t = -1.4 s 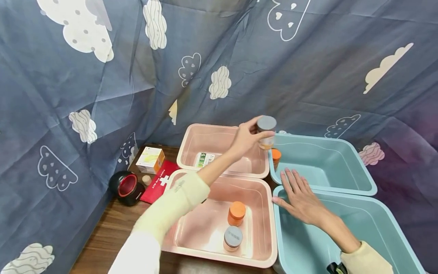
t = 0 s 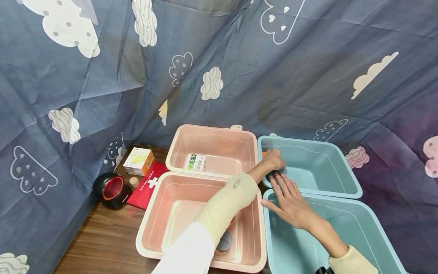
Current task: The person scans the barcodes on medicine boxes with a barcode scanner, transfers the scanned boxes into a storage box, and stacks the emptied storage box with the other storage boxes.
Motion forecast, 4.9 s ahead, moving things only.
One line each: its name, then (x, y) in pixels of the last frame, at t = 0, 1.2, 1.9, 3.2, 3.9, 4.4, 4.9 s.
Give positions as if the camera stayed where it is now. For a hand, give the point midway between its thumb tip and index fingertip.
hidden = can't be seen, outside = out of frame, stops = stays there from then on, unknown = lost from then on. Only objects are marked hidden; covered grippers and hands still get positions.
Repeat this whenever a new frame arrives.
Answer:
orange pill bottle: (231, 223) (231, 223) (226, 221) (117, 194) (117, 191) (117, 195) (125, 194)
left hand: (289, 164) (249, 206) (237, 217) (130, 184) (125, 181) (124, 185) (135, 184)

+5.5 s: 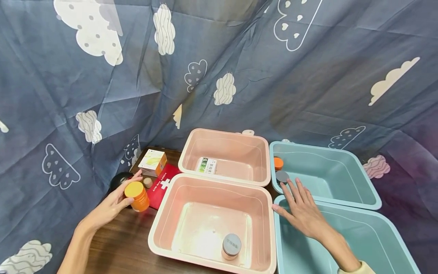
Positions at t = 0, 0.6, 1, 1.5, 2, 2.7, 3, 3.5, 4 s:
orange pill bottle: (137, 196) (127, 188) (132, 178) (197, 139) (271, 142) (300, 156) (302, 161) (300, 165) (293, 168)
left hand: (147, 189) (139, 182) (146, 169) (208, 133) (283, 138) (312, 150) (313, 156) (309, 161) (303, 152)

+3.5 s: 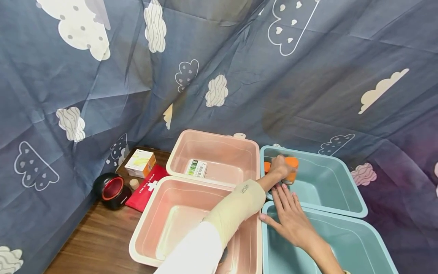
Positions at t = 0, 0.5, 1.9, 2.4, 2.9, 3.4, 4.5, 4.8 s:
orange pill bottle: (290, 169) (284, 173) stops
clear pill bottle with gray cap: (219, 253) (219, 253) (218, 254) (220, 247) (199, 226) (130, 189) (120, 191) (120, 191)
left hand: (299, 166) (294, 157) (228, 249) (230, 249) (213, 219) (139, 182) (128, 185) (127, 184)

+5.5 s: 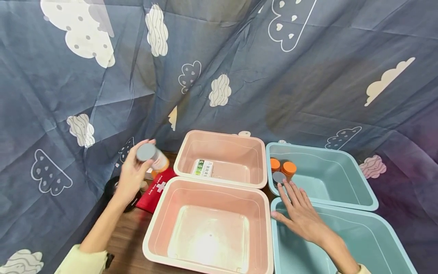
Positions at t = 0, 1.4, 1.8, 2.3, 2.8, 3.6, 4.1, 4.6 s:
clear pill bottle with gray cap: (152, 158) (304, 166) (300, 170) (296, 183) stops
large pink plastic storage box: (210, 226) (210, 226) (210, 226) (210, 226) (210, 226) (210, 226) (209, 231) (203, 235)
left hand: (160, 152) (315, 156) (312, 164) (307, 166) (279, 148) (179, 194) (169, 211) (162, 214)
right hand: (282, 199) (281, 200) (282, 200) (281, 200) (282, 201) (315, 234) (272, 242) (266, 243)

